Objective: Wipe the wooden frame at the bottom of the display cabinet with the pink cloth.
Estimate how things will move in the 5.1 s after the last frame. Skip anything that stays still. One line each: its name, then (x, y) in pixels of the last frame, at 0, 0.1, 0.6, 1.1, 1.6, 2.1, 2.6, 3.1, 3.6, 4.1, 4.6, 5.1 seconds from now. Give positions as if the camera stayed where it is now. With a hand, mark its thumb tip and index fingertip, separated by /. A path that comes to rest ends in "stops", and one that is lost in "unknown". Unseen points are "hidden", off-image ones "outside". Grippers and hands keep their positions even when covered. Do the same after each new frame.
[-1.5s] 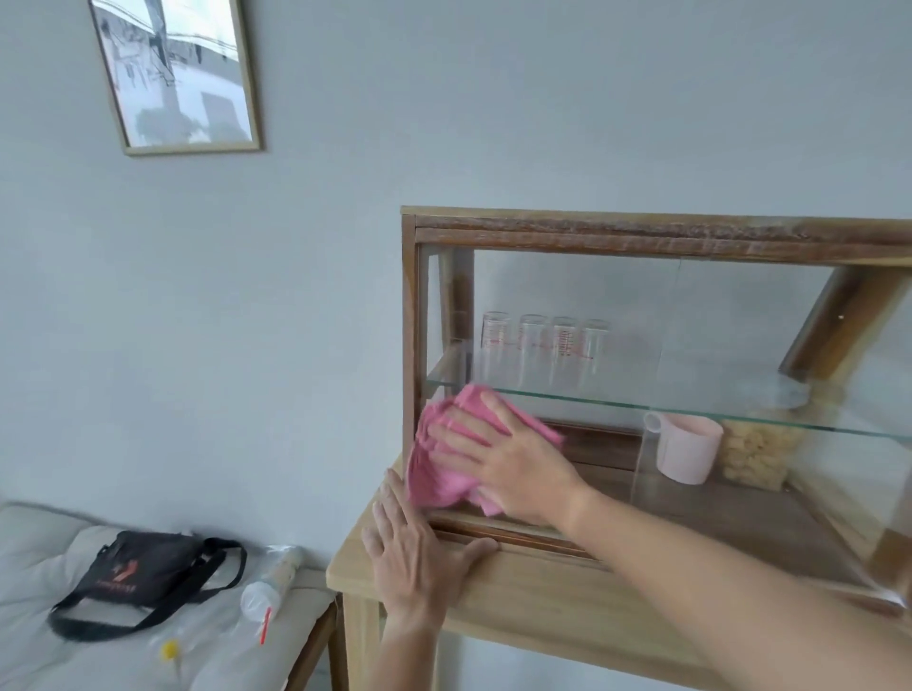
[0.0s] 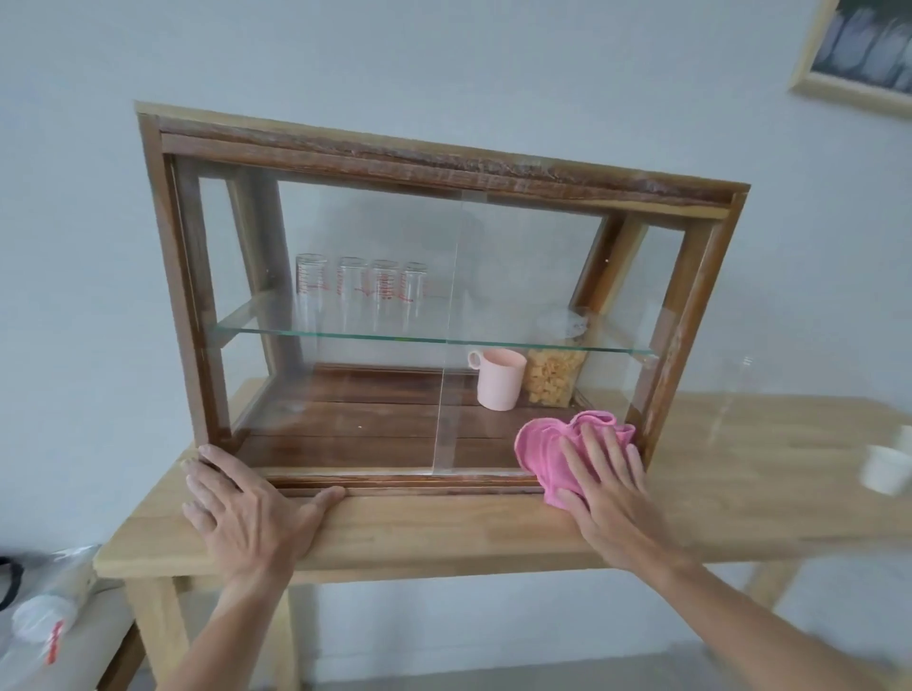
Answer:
pink cloth: (567, 450) (605, 442) (495, 433) (605, 483) (588, 482) (425, 484) (217, 486) (412, 476) (582, 482) (568, 492) (334, 509) (256, 522)
left hand: (346, 488)/(205, 453) (347, 488)/(206, 454) (346, 485)/(204, 452) (344, 488)/(217, 448) (339, 492)/(299, 478) (308, 468)/(303, 481) (169, 488)/(184, 492) (407, 509)/(415, 488) (574, 520)/(578, 464) (556, 534)/(552, 513) (314, 538)/(324, 525) (223, 544)/(230, 517)
right hand: (564, 485)/(568, 435) (591, 471)/(615, 426) (529, 464)/(484, 416) (654, 512)/(608, 458) (580, 496)/(585, 484) (426, 496)/(432, 486) (207, 525)/(225, 489) (420, 524)/(422, 479) (591, 521)/(588, 479) (571, 529)/(566, 506) (334, 551)/(349, 517) (257, 548)/(268, 495)

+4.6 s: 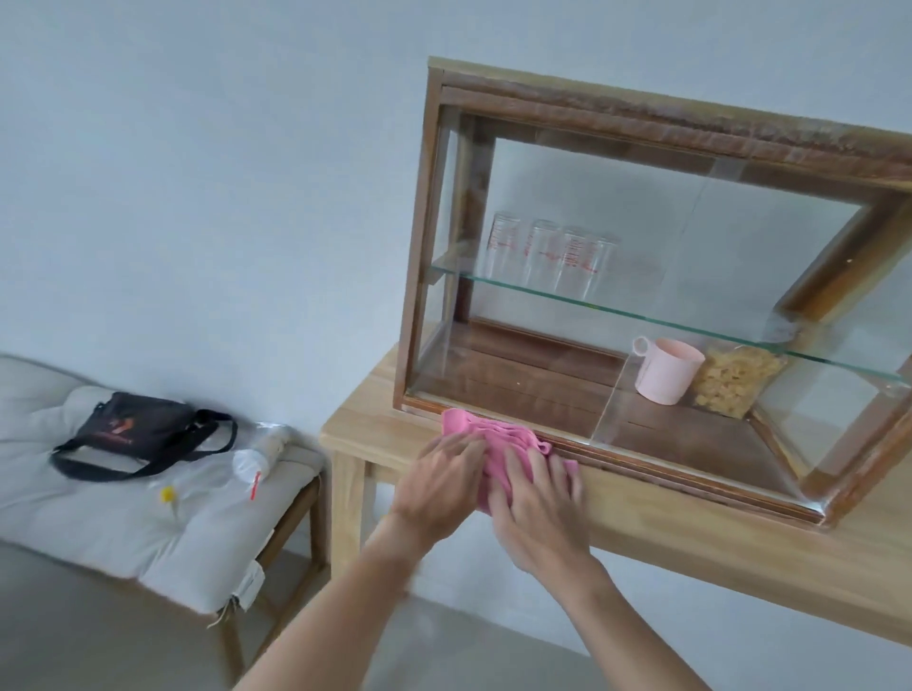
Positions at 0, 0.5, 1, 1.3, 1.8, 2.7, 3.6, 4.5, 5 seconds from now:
pink cloth: (499, 447) (435, 438) (741, 529) (829, 556) (890, 583) outside outside outside outside
left hand: (482, 466)/(487, 459) (413, 447)/(412, 429) (725, 549)/(694, 532) (833, 574)/(797, 519) (851, 603)/(826, 562) (895, 603)/(878, 548) outside/(855, 543) (896, 549)/(865, 525) outside/(882, 532)
right hand: (497, 483)/(505, 460) (438, 459)/(446, 419) (770, 549)/(745, 519) (856, 577)/(823, 553) outside outside outside outside outside

